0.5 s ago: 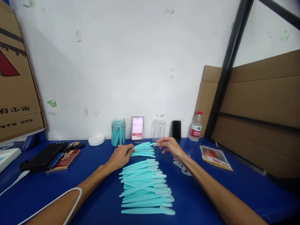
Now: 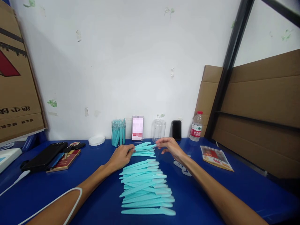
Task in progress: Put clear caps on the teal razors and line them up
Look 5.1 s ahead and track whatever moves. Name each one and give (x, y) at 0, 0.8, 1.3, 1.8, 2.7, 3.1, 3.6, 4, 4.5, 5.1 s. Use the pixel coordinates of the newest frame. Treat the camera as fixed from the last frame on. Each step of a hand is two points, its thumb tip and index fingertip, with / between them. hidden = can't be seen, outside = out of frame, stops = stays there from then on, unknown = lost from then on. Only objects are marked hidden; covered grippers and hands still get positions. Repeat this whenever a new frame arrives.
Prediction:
clear razor cap: (154, 146) (153, 150) (153, 159) stops
teal razor: (144, 147) (144, 150) (141, 162) stops
clear razor cap: hidden hidden hidden hidden hidden (159, 147) (154, 145) (155, 148) (155, 147) (152, 149)
left hand: (134, 149)/(135, 154) (139, 152)/(137, 152) (138, 159)/(134, 162) (132, 151)/(134, 151) (133, 152)/(132, 151) (134, 152)/(133, 150) (134, 150)/(134, 152) (135, 148)/(135, 151) (135, 148)/(135, 150) (136, 147)/(137, 150)
right hand: (158, 146)/(156, 143) (156, 153)/(156, 152) (156, 157)/(155, 158) (169, 143)/(168, 144) (173, 147)/(171, 146) (161, 146)/(160, 143) (158, 146)/(157, 144) (156, 145)/(157, 148) (157, 145)/(158, 147) (152, 149)/(153, 150)

